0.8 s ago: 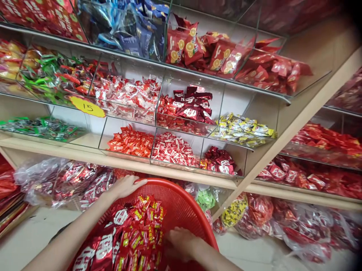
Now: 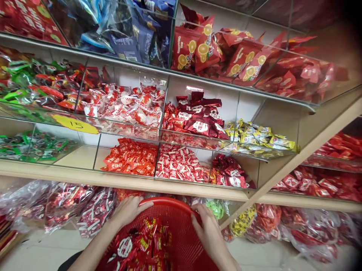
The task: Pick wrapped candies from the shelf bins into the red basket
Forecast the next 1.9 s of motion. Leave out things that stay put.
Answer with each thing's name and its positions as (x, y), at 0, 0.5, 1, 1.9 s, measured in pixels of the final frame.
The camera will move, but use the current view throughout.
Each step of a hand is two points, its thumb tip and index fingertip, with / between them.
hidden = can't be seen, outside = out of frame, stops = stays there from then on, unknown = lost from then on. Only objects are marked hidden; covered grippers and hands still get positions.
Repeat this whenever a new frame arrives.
red plastic basket: (156, 247) (155, 260) outside (155, 249)
left hand: (150, 203)/(139, 210) (156, 209)/(143, 215) (137, 218)/(122, 226) (142, 207)/(129, 216)
right hand: (194, 215)/(190, 212) (199, 233)/(195, 211) (188, 211)/(184, 197) (177, 164)/(178, 159)

